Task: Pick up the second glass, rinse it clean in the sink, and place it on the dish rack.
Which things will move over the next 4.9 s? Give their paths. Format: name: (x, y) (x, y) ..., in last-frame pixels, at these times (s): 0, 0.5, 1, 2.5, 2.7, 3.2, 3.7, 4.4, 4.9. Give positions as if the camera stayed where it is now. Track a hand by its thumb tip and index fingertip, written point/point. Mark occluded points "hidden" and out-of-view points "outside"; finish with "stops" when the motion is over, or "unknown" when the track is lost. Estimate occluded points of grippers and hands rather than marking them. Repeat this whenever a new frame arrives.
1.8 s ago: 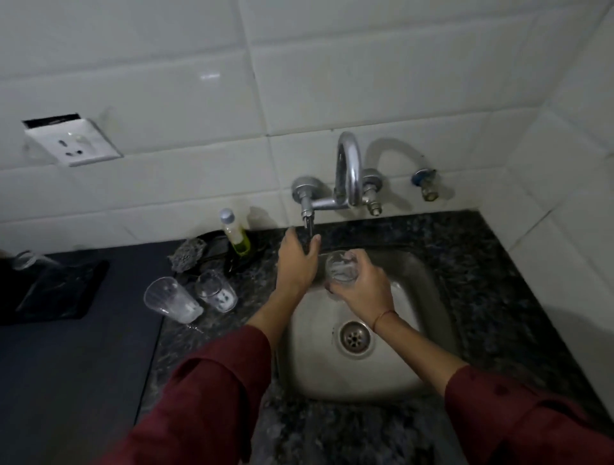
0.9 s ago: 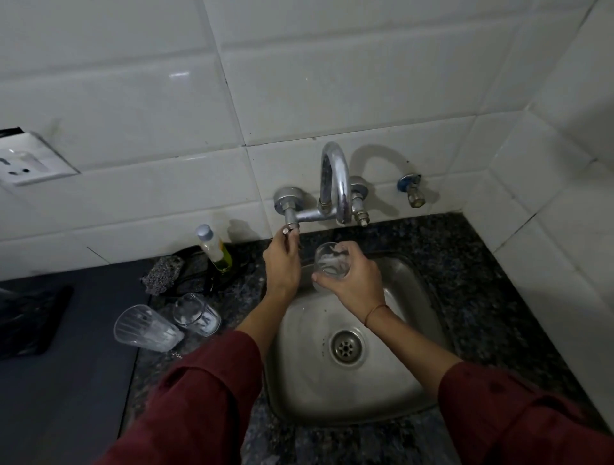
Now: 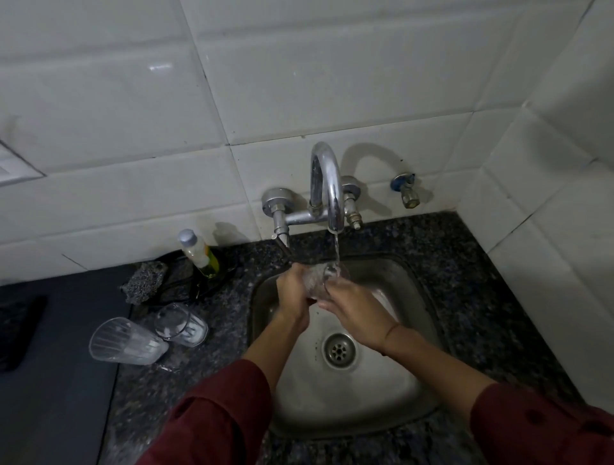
clear drinking glass: (321, 280) (326, 282) (322, 280) (324, 287) (327, 282) (330, 281) (346, 290) (347, 287) (345, 280)
left hand: (305, 270)/(312, 275) (315, 266)/(325, 280) (320, 261)/(334, 278) (310, 267)/(324, 278) (315, 263)/(326, 273) (306, 262)/(315, 273) (322, 250)/(349, 264) (343, 238)/(363, 265) (336, 252)/(335, 272)
right hand: (320, 301)/(319, 294) (323, 300)/(317, 301) (324, 297)/(319, 295) (322, 300)/(309, 297) (318, 300)/(304, 294) (330, 279)/(322, 273) (353, 277)/(333, 282) (349, 273)/(333, 279) (355, 266)/(346, 275)

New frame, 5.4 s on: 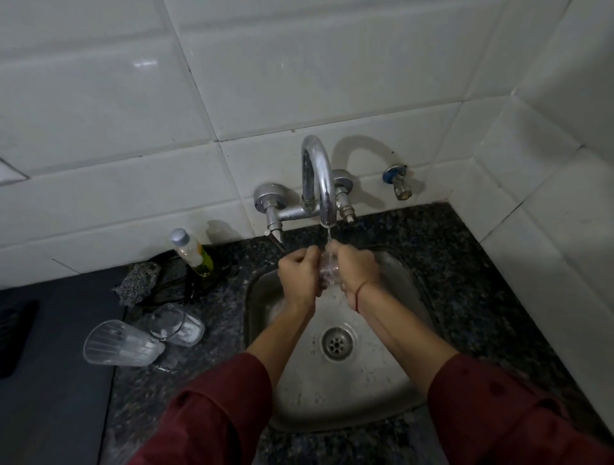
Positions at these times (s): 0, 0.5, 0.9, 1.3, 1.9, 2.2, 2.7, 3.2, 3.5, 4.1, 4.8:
clear drinking glass: (328, 268) (323, 263) (314, 265) (318, 276) (316, 280) (317, 278) (318, 274) (318, 273) (319, 274) (319, 275) (330, 279)
left hand: (316, 253)/(321, 267) (310, 256)/(326, 264) (303, 258)/(317, 268) (319, 260)/(333, 265) (307, 265)/(324, 279) (305, 259)/(321, 276) (307, 251)/(328, 272) (301, 251)/(318, 271) (306, 252)/(317, 267) (307, 260)/(318, 274) (314, 265)/(337, 267)
right hand: (325, 242)/(326, 256) (323, 283)/(333, 247) (325, 286)/(314, 266) (323, 275)/(320, 275) (316, 300)/(309, 299) (318, 300)/(306, 306) (315, 295)/(309, 298) (313, 289)/(301, 284) (308, 287)/(298, 279) (331, 315)/(296, 294) (325, 269)/(337, 255)

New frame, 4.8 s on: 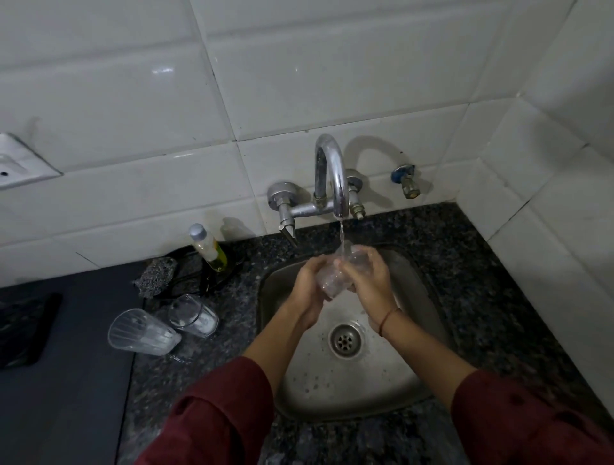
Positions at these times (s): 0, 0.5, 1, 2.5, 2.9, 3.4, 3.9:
clear drinking glass: (341, 272) (350, 276) (355, 274) (327, 275) (327, 274) (327, 270) (332, 266)
left hand: (325, 258)/(347, 261) (333, 250)/(356, 259) (344, 250)/(344, 251) (315, 260)/(322, 266) (319, 263)/(324, 272) (319, 257)/(335, 268) (316, 245)/(326, 261)
right hand: (337, 262)/(348, 249) (355, 259)/(338, 269) (350, 251)/(338, 258) (328, 297)/(316, 290) (322, 293)/(318, 294) (326, 290)/(317, 289) (322, 278)/(312, 279)

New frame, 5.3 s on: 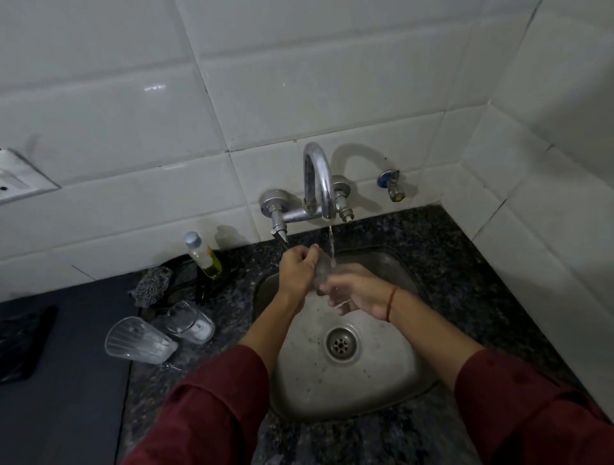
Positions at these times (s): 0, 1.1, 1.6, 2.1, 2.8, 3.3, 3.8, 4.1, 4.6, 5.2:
clear drinking glass: (331, 278) (336, 284) (335, 279) (332, 288) (331, 276) (332, 264) (325, 271) (327, 271) (323, 286) (334, 277)
left hand: (315, 245)/(319, 265) (328, 249)/(327, 272) (335, 251)/(331, 280) (319, 251)/(328, 266) (320, 253)/(331, 265) (304, 267)/(314, 262) (282, 256)/(282, 251) (284, 249)/(285, 243) (292, 249)/(283, 243) (320, 252)/(336, 258)
right hand: (319, 285)/(317, 284) (314, 286)/(313, 277) (323, 295)/(324, 268) (318, 309)/(331, 274) (332, 255)/(317, 264) (317, 259)/(332, 239) (314, 288)/(324, 251) (316, 286)/(328, 252) (312, 276)/(326, 285) (338, 258)/(324, 264)

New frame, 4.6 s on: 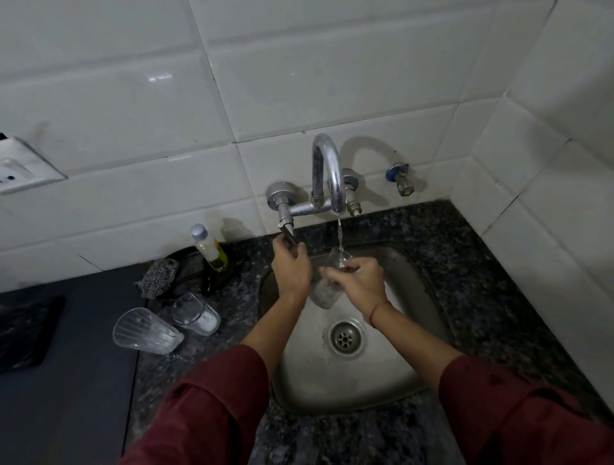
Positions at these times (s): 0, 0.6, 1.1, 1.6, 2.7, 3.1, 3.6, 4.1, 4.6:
clear drinking glass: (330, 281) (341, 272) (336, 269) (337, 282) (328, 305) (348, 301) (366, 310) (372, 327) (321, 335)
left hand: (299, 243)/(290, 236) (328, 246)/(344, 253) (288, 246)/(281, 243) (299, 249)/(291, 227) (309, 280)/(325, 297) (317, 286)/(328, 290) (323, 293)/(331, 292) (326, 308)/(336, 306) (284, 321)/(290, 313)
right hand: (320, 271)/(333, 280) (345, 253)/(331, 258) (323, 264)/(338, 239) (322, 279)/(337, 246) (316, 297)/(342, 278) (327, 287)/(345, 258) (337, 290)/(363, 262) (338, 309)/(357, 275) (296, 318)/(318, 294)

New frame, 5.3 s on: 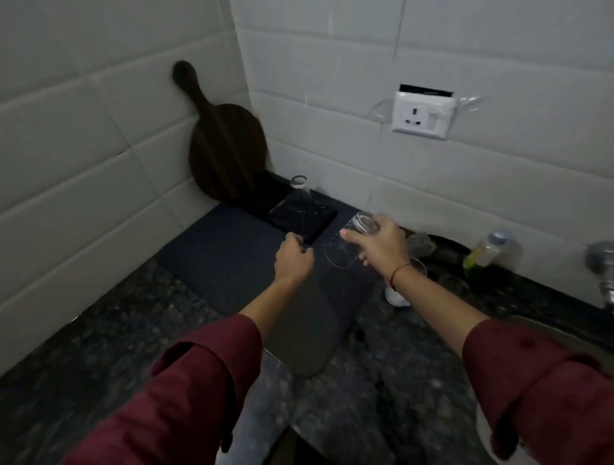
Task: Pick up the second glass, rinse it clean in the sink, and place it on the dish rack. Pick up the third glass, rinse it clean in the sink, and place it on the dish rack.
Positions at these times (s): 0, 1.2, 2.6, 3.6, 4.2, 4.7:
clear drinking glass: (349, 241) (287, 206) (283, 205) (283, 205) hidden hidden
short clear glass tumbler: (454, 289) hidden (447, 295) outside outside outside
metal tap lever handle: (609, 299) (609, 299) (609, 299) (609, 299) outside outside
left hand: (310, 248)/(303, 244) (277, 241)/(268, 230) (399, 319)/(400, 318) outside/(601, 307) outside outside
right hand: (341, 232)/(361, 229) (276, 209)/(289, 197) (425, 301)/(461, 282) outside outside outside

